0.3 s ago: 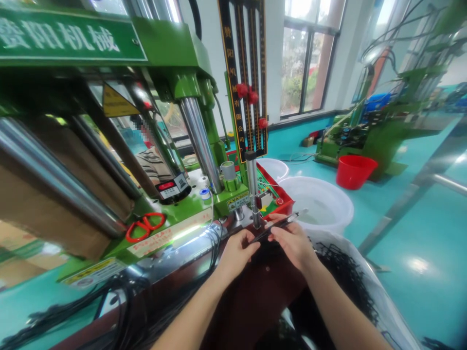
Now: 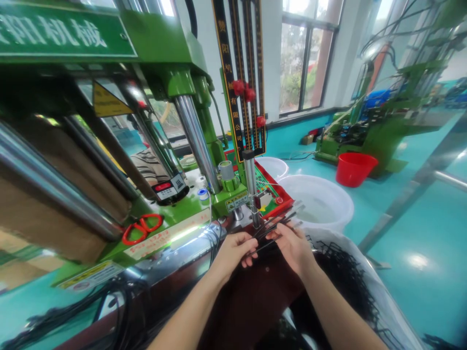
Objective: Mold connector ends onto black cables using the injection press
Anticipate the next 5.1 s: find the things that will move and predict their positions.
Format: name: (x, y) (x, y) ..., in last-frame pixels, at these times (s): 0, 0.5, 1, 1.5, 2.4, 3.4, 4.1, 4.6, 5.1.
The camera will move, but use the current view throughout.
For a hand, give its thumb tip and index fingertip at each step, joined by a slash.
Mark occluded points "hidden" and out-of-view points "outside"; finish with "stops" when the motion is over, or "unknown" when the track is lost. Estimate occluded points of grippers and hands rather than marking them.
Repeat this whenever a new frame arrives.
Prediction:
bunch of black cables with metal plugs: (264, 235) (267, 242) (268, 244) (271, 242) (269, 238) (295, 281) (279, 279) (265, 309) (261, 310)
left hand: (259, 237)/(255, 247) (256, 235)/(255, 245) (260, 239)/(257, 253) (259, 239)/(260, 247) (261, 248)/(261, 256) (254, 249)/(253, 249) (261, 290)/(264, 295) (273, 299)/(280, 316) (261, 269)/(274, 283)
right hand: (276, 225)/(275, 223) (277, 223)/(280, 225) (280, 223)/(281, 221) (289, 219)/(291, 226) (297, 219)/(284, 214) (300, 265)/(290, 271) (298, 251)/(285, 246) (258, 267)/(246, 257) (244, 266)/(228, 262)

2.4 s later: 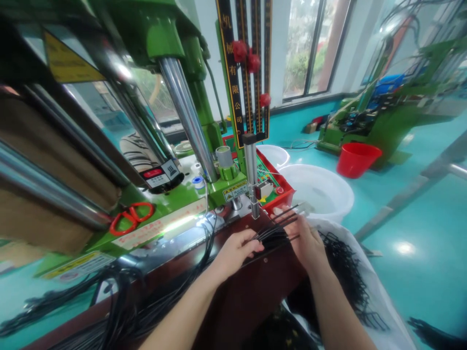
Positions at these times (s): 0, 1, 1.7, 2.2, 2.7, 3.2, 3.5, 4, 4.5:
bunch of black cables with metal plugs: (270, 231) (295, 275) (279, 273) (263, 303) (259, 304) (237, 289) (241, 292) (247, 303) (250, 308)
metal connector jig bar: hidden (186, 245) (186, 245) (186, 245) (186, 245) (186, 245) (197, 241) (224, 248) (233, 246)
left hand: (261, 242)/(261, 248) (253, 240)/(252, 240) (260, 283)/(263, 288) (272, 295)/(279, 310) (261, 264)/(274, 277) (229, 249)/(241, 256) (238, 250)/(244, 260) (252, 257)/(252, 267) (262, 262)/(259, 271)
right hand: (301, 213)/(287, 206) (302, 259)/(290, 264) (301, 246)/(287, 240) (258, 262)/(244, 250) (242, 260)/(226, 254) (232, 222)/(224, 221) (238, 229)/(229, 228) (255, 249)/(261, 257) (259, 247)/(264, 266)

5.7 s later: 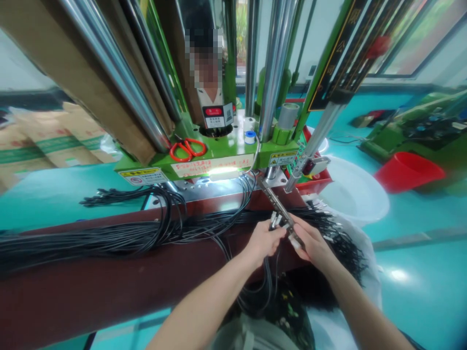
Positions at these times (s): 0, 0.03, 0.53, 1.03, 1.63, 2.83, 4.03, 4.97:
bunch of black cables with metal plugs: (269, 272) (268, 272) (268, 272) (266, 270) (265, 266) (264, 264) (262, 261) (268, 233)
metal connector jig bar: (279, 209) (279, 209) (279, 208) (275, 213) (275, 212) (273, 217) (272, 224) (258, 201)
left hand: (291, 226)/(281, 232) (290, 226)/(280, 232) (280, 217)/(275, 232) (282, 223)/(274, 238) (264, 209)/(260, 218) (265, 214)/(265, 229) (257, 211)/(250, 229) (254, 234)/(254, 236)
right hand: (292, 223)/(284, 214) (292, 224)/(284, 214) (294, 223)/(286, 213) (288, 229)/(282, 216) (290, 226)/(283, 215) (289, 228)/(281, 219) (289, 234)/(279, 221) (275, 204)/(270, 203)

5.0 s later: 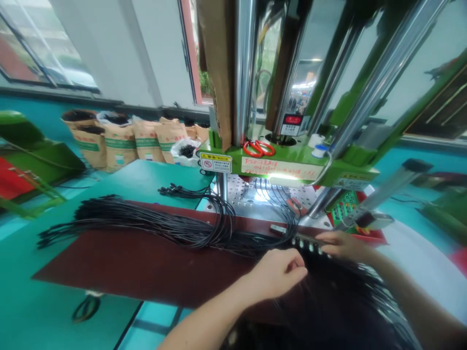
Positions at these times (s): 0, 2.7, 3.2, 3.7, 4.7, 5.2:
bunch of black cables with metal plugs: (310, 277) (288, 258) stops
metal connector jig bar: (303, 238) (284, 233) stops
bunch of black cables with molded ends: (286, 216) (290, 219) (297, 216) (294, 231) (191, 194) (210, 197)
metal connector jig bar: (269, 188) hidden hidden (270, 193) (283, 215) (284, 217)
left hand: (305, 271)/(302, 274) (278, 195)/(282, 197) (285, 193)/(291, 195) (293, 212)/(292, 220) (184, 186)/(179, 186) (203, 188)/(200, 200)

